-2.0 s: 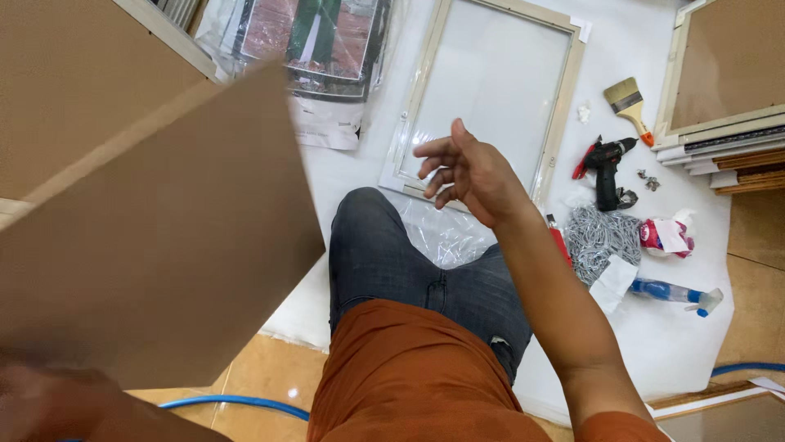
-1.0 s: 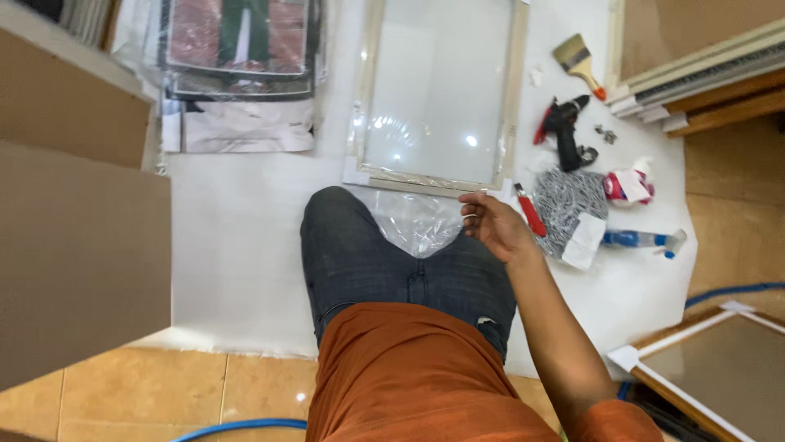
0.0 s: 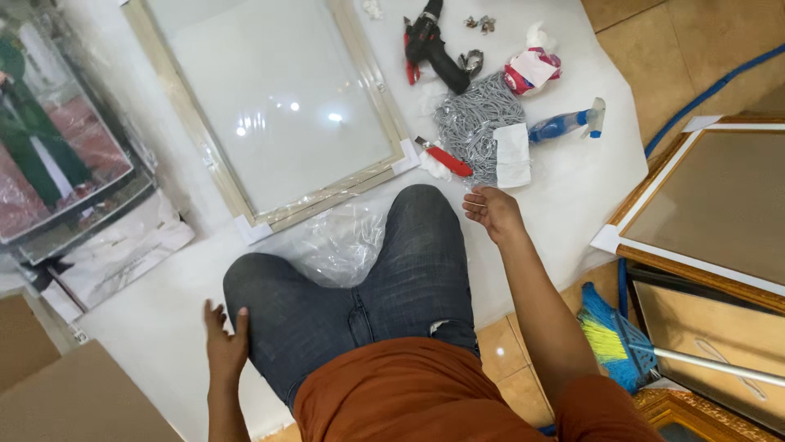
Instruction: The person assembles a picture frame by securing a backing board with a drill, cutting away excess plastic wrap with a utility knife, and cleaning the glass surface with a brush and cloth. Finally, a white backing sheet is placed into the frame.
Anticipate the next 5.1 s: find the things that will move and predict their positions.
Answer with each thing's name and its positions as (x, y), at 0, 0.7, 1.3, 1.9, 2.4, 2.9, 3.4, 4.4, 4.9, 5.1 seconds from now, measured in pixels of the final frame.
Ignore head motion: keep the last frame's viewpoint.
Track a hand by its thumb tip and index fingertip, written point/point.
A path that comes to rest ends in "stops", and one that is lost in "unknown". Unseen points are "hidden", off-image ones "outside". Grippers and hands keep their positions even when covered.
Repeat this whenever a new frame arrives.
cream picture frame with glass: (270, 88) (271, 70) (247, 41) (254, 50) (258, 49) (253, 55) (253, 57) (256, 50) (254, 58) (259, 63)
paintbrush with orange-tipped handle: outside outside outside outside outside outside outside (152, 35) (222, 139) (237, 71)
left hand: (247, 311)/(205, 305) (211, 141)/(200, 181) (172, 102)/(195, 130) (183, 117)/(207, 158) (183, 116)/(210, 151) (182, 119)/(211, 157) (186, 119)/(213, 154) (183, 117)/(213, 155) (184, 122)/(214, 160) (188, 125)/(216, 161)
right hand: (481, 189)/(472, 191) (417, 62)/(414, 67) outside outside (178, 4)/outside outside outside (203, 62)/(204, 57) (272, 175)/(260, 173) (276, 132)/(275, 126)

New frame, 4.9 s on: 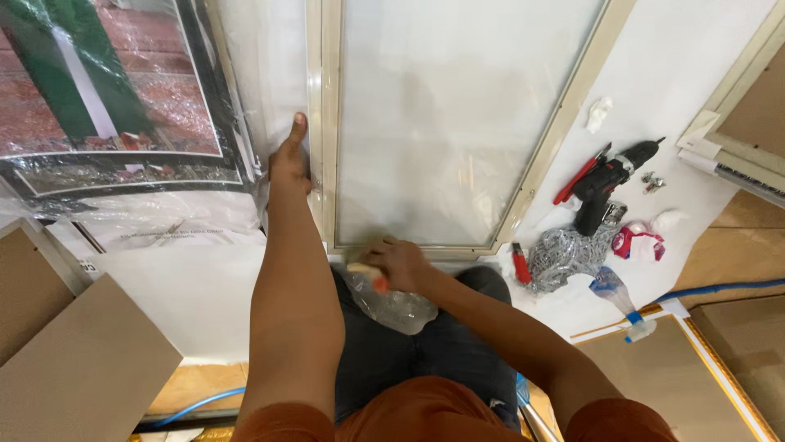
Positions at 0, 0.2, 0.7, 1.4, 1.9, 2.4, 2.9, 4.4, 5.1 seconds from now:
cream picture frame with glass: (448, 98) (448, 107) (441, 123) (438, 126) (445, 121) (442, 105) (448, 88) (456, 93) (447, 103)
paintbrush with orange-tipped handle: (365, 271) (430, 186) (485, 255) (512, 256) (487, 253) (403, 203) (355, 183) outside (372, 249)
left hand: (301, 111)/(304, 138) (303, 114)/(306, 138) (301, 112)/(306, 124) (305, 111)/(310, 123) (309, 108)/(315, 121) (302, 104)/(309, 117) (302, 101)/(311, 120) (310, 107)/(308, 136) (303, 108)/(303, 137)
right hand: (378, 256)/(366, 242) (410, 210)/(412, 196) (460, 248)/(469, 232) (488, 254)/(498, 242) (460, 229)/(473, 216) (412, 207)/(421, 194) (414, 167)/(420, 146) outside (368, 246)/(359, 226)

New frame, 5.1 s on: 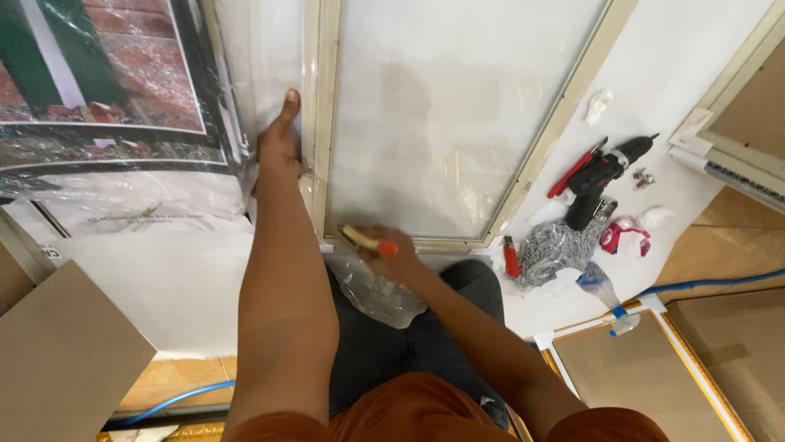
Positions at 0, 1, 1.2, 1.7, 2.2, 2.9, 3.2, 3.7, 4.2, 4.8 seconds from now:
paintbrush with orange-tipped handle: (362, 239) (403, 142) (415, 116) (654, 41) (690, 94) (700, 66) stops
small white cloth wad: (599, 107) (599, 107) (599, 107) (599, 107) (599, 107) (585, 127) (585, 105) outside outside outside
left hand: (294, 88)/(291, 118) (293, 88)/(296, 107) (295, 84)/(298, 101) (291, 82)/(293, 101) (293, 84)/(295, 99) (294, 84)/(295, 103) (290, 81)/(293, 99) (298, 84)/(299, 111) (304, 86)/(294, 120) (297, 84)/(300, 117)
right hand: (357, 236)/(348, 215) (645, 21)/(651, 23) (404, 122)/(409, 92) (673, 26)/(690, 21) (706, 97)/(726, 91) (589, 137)/(596, 134) (597, 110)/(604, 110) outside outside (588, 10)/outside

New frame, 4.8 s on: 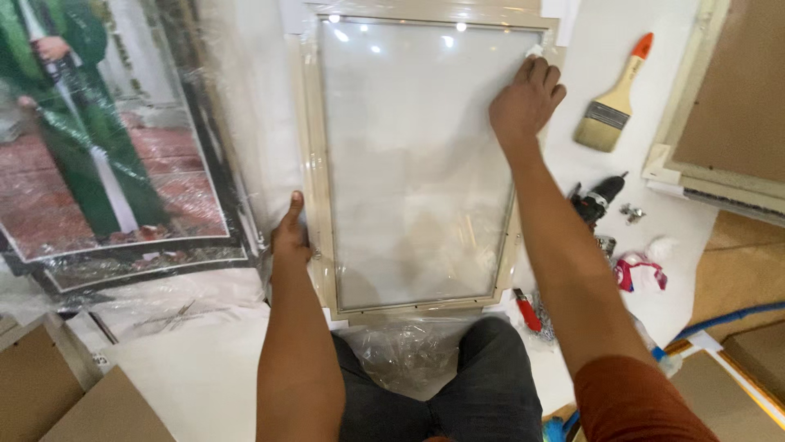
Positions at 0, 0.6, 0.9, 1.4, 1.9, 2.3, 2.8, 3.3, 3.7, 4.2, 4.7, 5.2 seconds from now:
small white cloth wad: (535, 52) (535, 77) (536, 89) (368, 103) (453, 106) (397, 116) (509, 124) (335, 140) (508, 151) (332, 148) (394, 155) (449, 162)
right hand: (510, 93)/(525, 66) (446, 122)/(447, 85) (513, 115)/(530, 91) (375, 140)/(368, 109) (437, 134)/(448, 106) (405, 159)/(395, 123) (478, 163)/(502, 130) (331, 197)/(346, 151) (481, 181)/(505, 156) (330, 170)/(327, 159) (451, 160)/(453, 158) (443, 177)/(444, 170)

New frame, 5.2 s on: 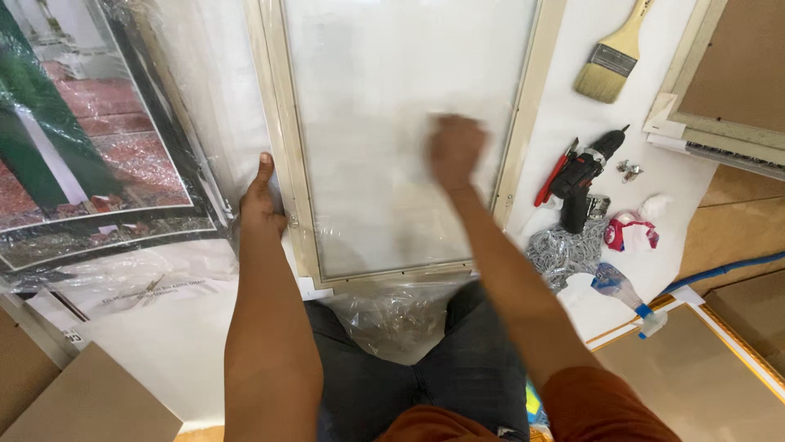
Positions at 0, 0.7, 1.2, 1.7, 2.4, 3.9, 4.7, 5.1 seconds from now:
cream picture frame with glass: (405, 120) (405, 120) (418, 113) (405, 117) (405, 157) (406, 160) (414, 167) (411, 172)
small white cloth wad: (437, 113) (342, 137) (401, 138) (458, 139) (339, 178) (319, 199) (346, 226) (482, 223)
left hand: (266, 156)/(276, 176) (266, 153)/(278, 164) (273, 154)/(279, 176) (261, 155)/(270, 178) (272, 231)/(261, 247) (284, 228)/(272, 239) (289, 228)/(277, 239) (290, 228)/(280, 243)
right hand: (434, 130)/(434, 123) (358, 156)/(354, 151) (417, 153)/(422, 144) (456, 152)/(450, 146) (352, 189)/(349, 183) (340, 210)/(335, 204) (356, 238)/(355, 240) (464, 235)/(463, 232)

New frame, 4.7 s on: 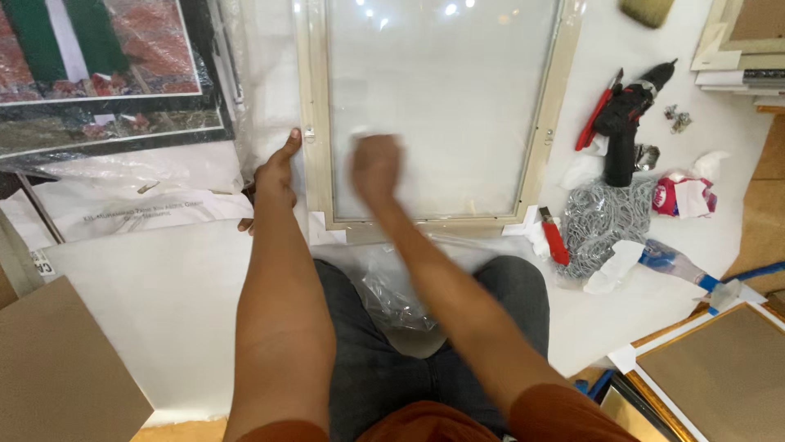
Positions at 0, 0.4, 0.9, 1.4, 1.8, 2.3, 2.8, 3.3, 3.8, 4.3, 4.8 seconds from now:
cream picture frame with glass: (435, 80) (433, 83) (428, 92) (432, 92) (433, 94) (436, 80) (433, 75) (433, 75) (442, 49) (431, 34) (446, 25)
small white cloth wad: (361, 131) (508, 140) (335, 183) (493, 186) (386, 195) (402, 169) (525, 127) (348, 122) (448, 55) outside outside
left hand: (298, 129)/(282, 165) (299, 127)/(285, 166) (299, 125)/(285, 161) (300, 127)/(291, 159) (301, 129)/(286, 161) (298, 128)/(280, 166) (294, 124)/(278, 163) (296, 122)/(280, 159) (301, 118)/(282, 162) (296, 117)/(283, 160) (303, 113)/(282, 163)
right hand: (370, 148)/(369, 148) (488, 158)/(487, 153) (344, 201)/(340, 194) (469, 197)/(469, 193) (392, 208)/(391, 211) (405, 183)/(401, 183) (516, 143)/(513, 137) (363, 135)/(357, 125) (447, 66)/(447, 67) (511, 13)/(512, 6) (347, 1)/outside

